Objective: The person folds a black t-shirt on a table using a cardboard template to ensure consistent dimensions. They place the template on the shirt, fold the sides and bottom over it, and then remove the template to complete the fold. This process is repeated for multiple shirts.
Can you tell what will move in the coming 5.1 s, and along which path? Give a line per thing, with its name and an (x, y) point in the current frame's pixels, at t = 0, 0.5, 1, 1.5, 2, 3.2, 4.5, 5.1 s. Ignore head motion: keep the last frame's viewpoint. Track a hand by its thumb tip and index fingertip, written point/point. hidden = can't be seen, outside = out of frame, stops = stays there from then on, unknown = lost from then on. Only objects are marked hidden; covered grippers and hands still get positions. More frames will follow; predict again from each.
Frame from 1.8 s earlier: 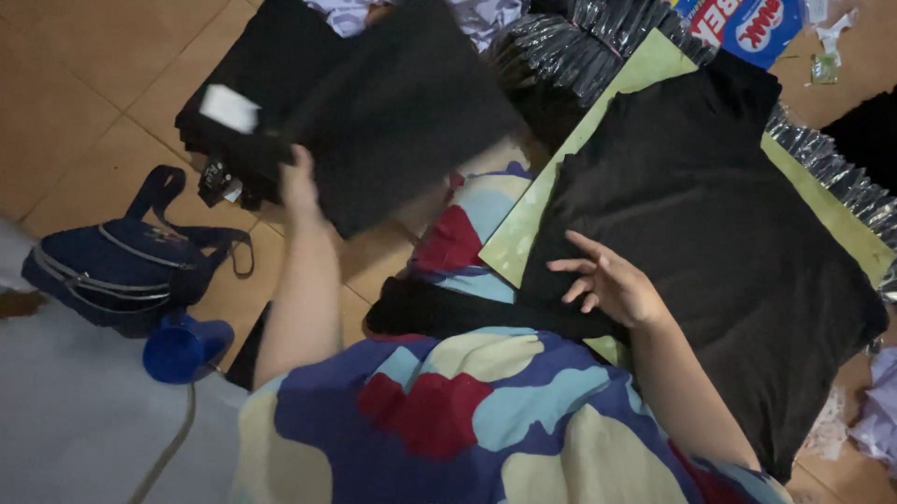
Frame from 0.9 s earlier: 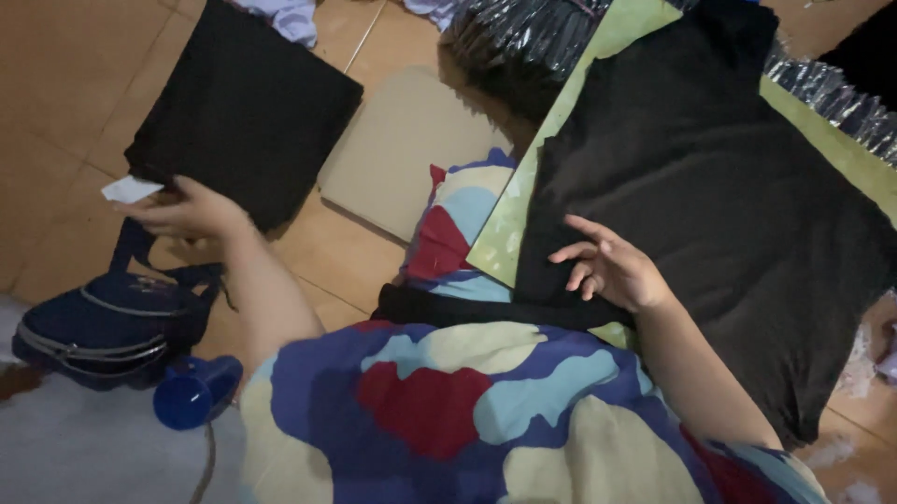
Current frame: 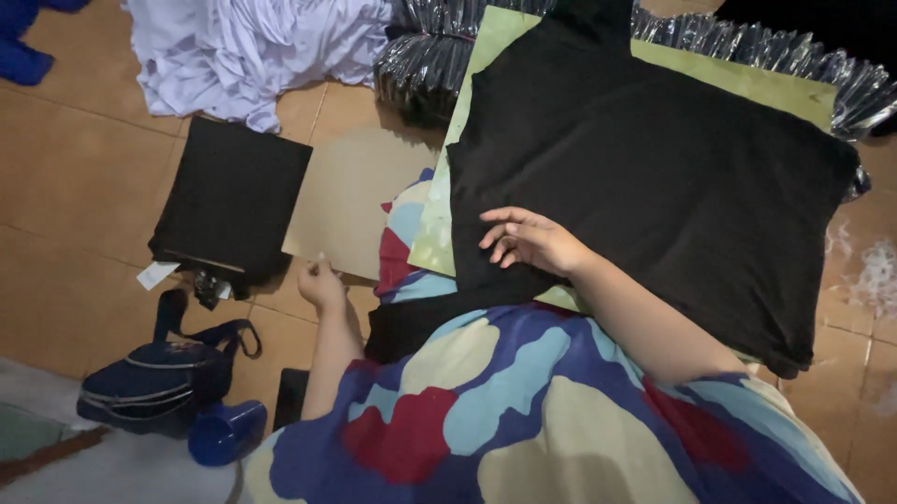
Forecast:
brown cardboard template: (357, 200) (350, 124) (442, 135) (586, 93) (553, 130) (610, 167) stops
brown cardboard template: hidden hidden hidden (364, 111) (331, 187) stops
left hand: (323, 255)/(322, 262) (280, 221)/(289, 237) (360, 219)/(361, 218) (331, 210)/(331, 214) (319, 241)/(310, 243) (460, 268)/(449, 265) (431, 341)/(402, 328) (521, 88)/(513, 61)
right hand: (507, 225)/(482, 215) (503, 238)/(485, 214) (504, 229)/(490, 221) (579, 181)/(592, 176) (569, 207)/(552, 189) (534, 294)/(533, 259) (813, 358)/(800, 345) (836, 259)/(831, 250)

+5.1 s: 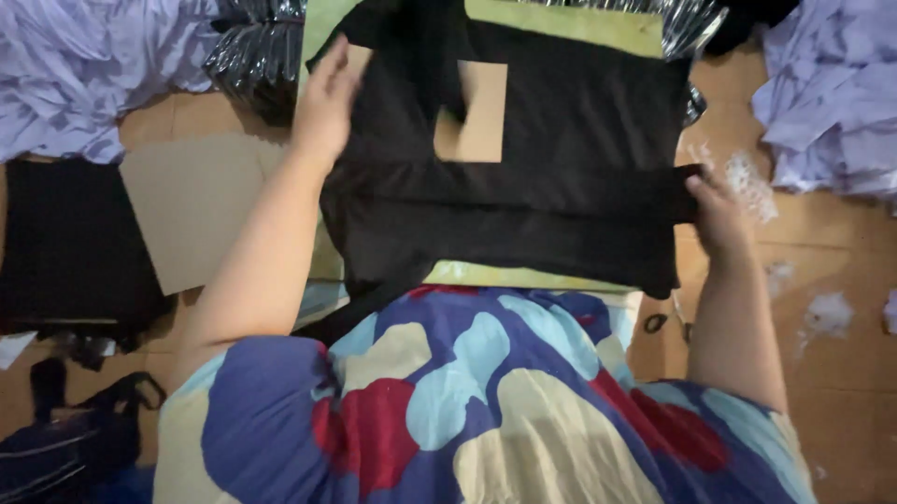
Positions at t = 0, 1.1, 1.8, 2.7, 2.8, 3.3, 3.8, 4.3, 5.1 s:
black long-sleeved shirt: (512, 147) (516, 152) (507, 163) (494, 170) (496, 164) (480, 148) (503, 149) (512, 154) (515, 163)
left hand: (349, 71)/(341, 43) (340, 154)/(328, 157) (344, 205)/(321, 189) (393, 187)/(366, 138) (390, 186)/(360, 138) (379, 194)/(350, 137) (370, 184)/(361, 161) (363, 189)/(362, 192) (385, 201)/(366, 205)
right hand: (695, 181)/(691, 174) (697, 184)/(699, 192) (550, 158)/(548, 141) (477, 125)/(470, 108) (471, 132)/(469, 123) (436, 38)/(436, 42) outside (689, 182)/(661, 169) (536, 198)/(535, 161)

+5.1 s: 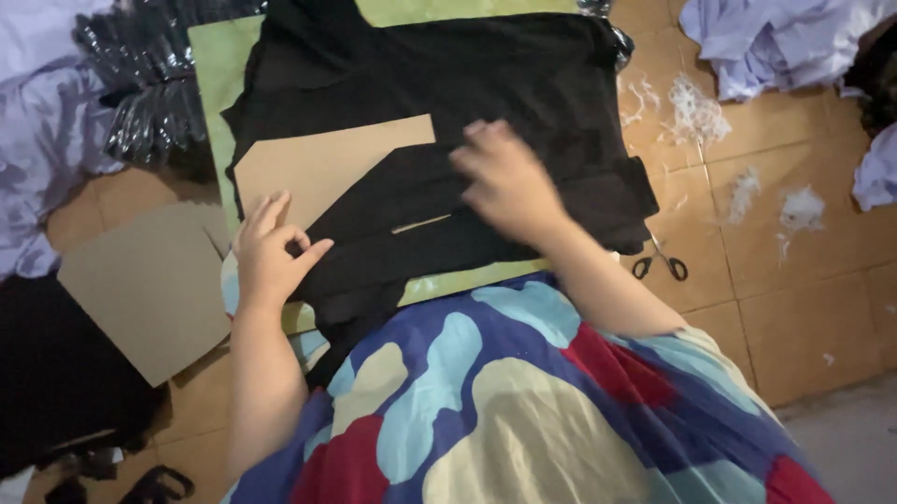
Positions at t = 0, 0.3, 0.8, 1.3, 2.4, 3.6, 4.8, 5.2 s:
black long-sleeved shirt: (448, 161) (446, 156) (446, 156) (440, 148) (440, 150) (430, 173) (412, 178) (424, 202)
left hand: (326, 240)/(309, 249) (325, 244)/(304, 254) (295, 235)/(277, 248) (258, 90)/(252, 89) (270, 119)/(249, 143) (297, 210)/(289, 224) (298, 209)/(296, 199) (299, 217)/(308, 215)
right hand: (479, 190)/(466, 155) (546, 174)/(561, 128) (457, 118)/(453, 107) (414, 125)/(415, 112) (424, 129)/(403, 74) (581, 133)/(598, 84) outside (780, 278)/(753, 278)

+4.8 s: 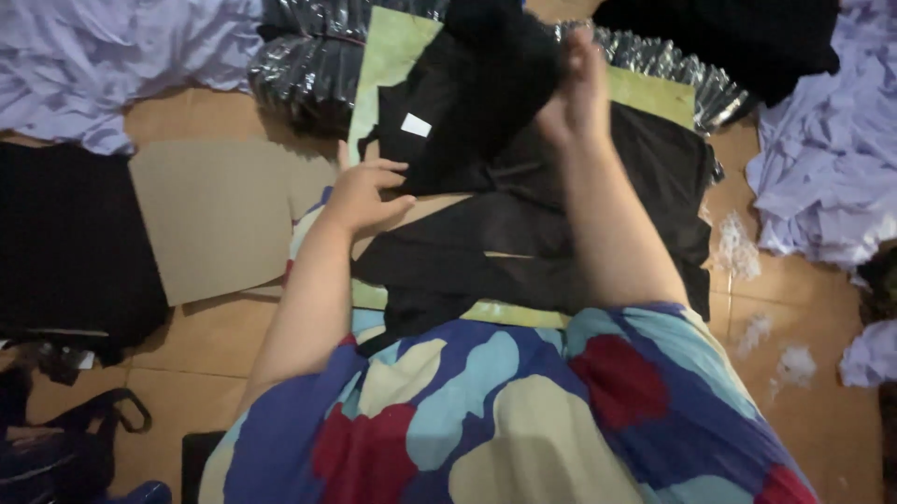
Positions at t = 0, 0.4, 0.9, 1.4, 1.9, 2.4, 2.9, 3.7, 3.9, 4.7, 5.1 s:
black long-sleeved shirt: (519, 210) (546, 237) (537, 245) (524, 240) (524, 240) (541, 227) (546, 234) (433, 210) (442, 222) (463, 222) (463, 222)
left hand: (413, 197)/(409, 187) (411, 205)/(418, 206) (413, 214)/(413, 209) (522, 240)/(542, 173) (545, 257)/(550, 179) (667, 245)/(664, 215) (662, 238)/(662, 215) (370, 173)/(389, 170) (375, 179)/(390, 186) (449, 203)/(456, 151) (414, 175)/(398, 133)
right hand: (576, 48)/(562, 37) outside (719, 279)/(728, 271) (590, 257)/(615, 222) (717, 257)/(726, 244) (705, 222)/(714, 232) (697, 253)/(702, 236) (647, 283)/(612, 264) (580, 257)/(567, 232) (491, 203)/(517, 157) (504, 231)/(537, 187)

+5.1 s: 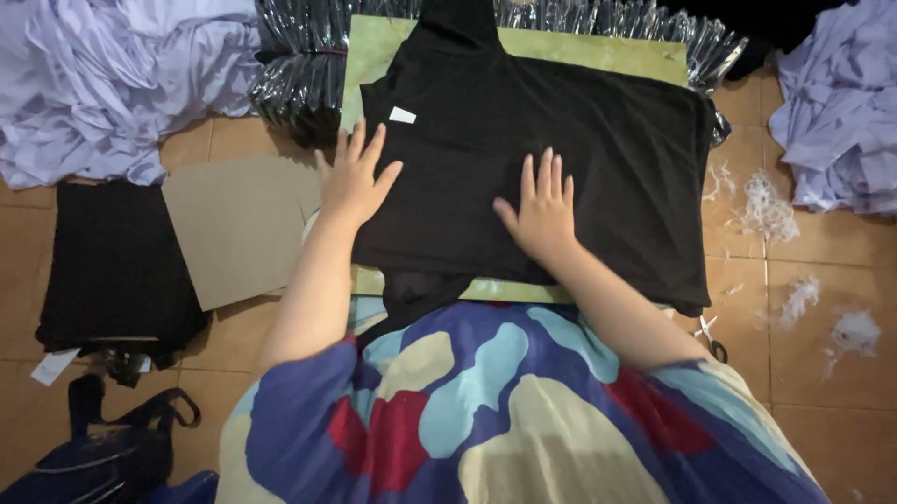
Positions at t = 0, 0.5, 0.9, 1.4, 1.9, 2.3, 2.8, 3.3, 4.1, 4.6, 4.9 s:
black long-sleeved shirt: (455, 200) (455, 200) (445, 206) (461, 218) (337, 230) (80, 261) (123, 265) stops
brown cardboard template: (235, 231) (235, 231) (235, 231) (235, 231) (235, 231) (235, 231) (235, 231) (244, 223) (230, 191) (685, 113) (632, 140)
left hand: (400, 164)/(382, 127) (355, 216)/(343, 179) (469, 322)/(488, 325) (384, 235)/(416, 234) (218, 270)/(257, 272) (26, 327)/(79, 342) (90, 325)/(100, 337) (221, 289)/(226, 295) (265, 303)/(252, 311) (412, 233)/(396, 234) (404, 236)/(377, 239)
right hand: (494, 209)/(523, 162) (546, 214)/(571, 183) (501, 222)/(506, 202) (530, 236)/(533, 208) (457, 217)/(438, 203) (442, 225)/(419, 214) (438, 219)/(417, 211) (434, 223)/(408, 217) (476, 208)/(442, 207) (676, 189)/(680, 161) (617, 228)/(624, 203)

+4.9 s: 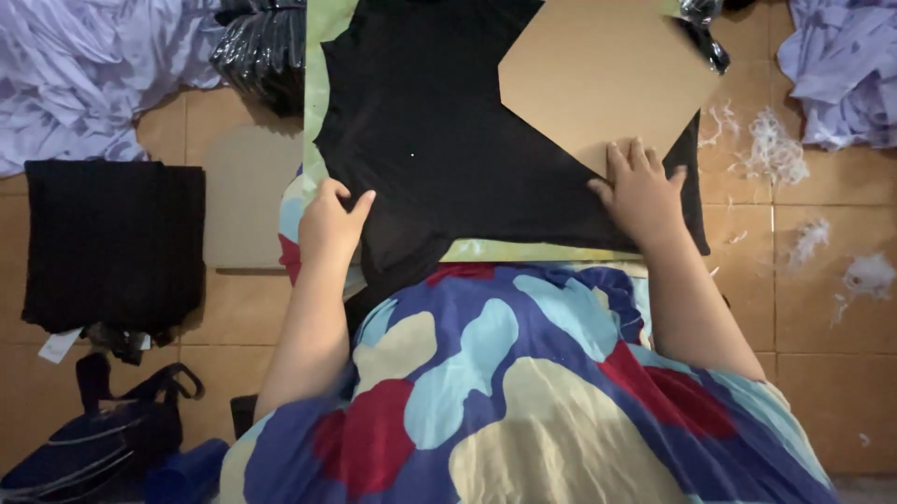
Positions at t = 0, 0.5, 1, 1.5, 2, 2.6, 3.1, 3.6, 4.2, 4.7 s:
brown cardboard template: (610, 77) (610, 100) stops
black long-sleeved shirt: (498, 126) (498, 126) (498, 126) (498, 126) (519, 145) (521, 150) (520, 150) (521, 151) (523, 152) (535, 141)
left hand: (374, 194)/(348, 198) (361, 197)/(334, 182) (363, 198)/(338, 180) (329, 143)/(316, 127) (342, 118)/(342, 122) (356, 127)/(340, 119) (352, 121)/(342, 119) (360, 134)/(355, 136) (361, 130)/(359, 127) (341, 106)/(330, 96)
right hand: (598, 174)/(606, 147) (420, 152)/(418, 140) (465, 133)/(466, 127) (772, 212)/(776, 204) (718, 190)/(713, 194) (717, 176)/(711, 178) (724, 175)/(714, 179) (720, 178)/(722, 188) (710, 181)/(725, 179) (757, 155)/(768, 166)

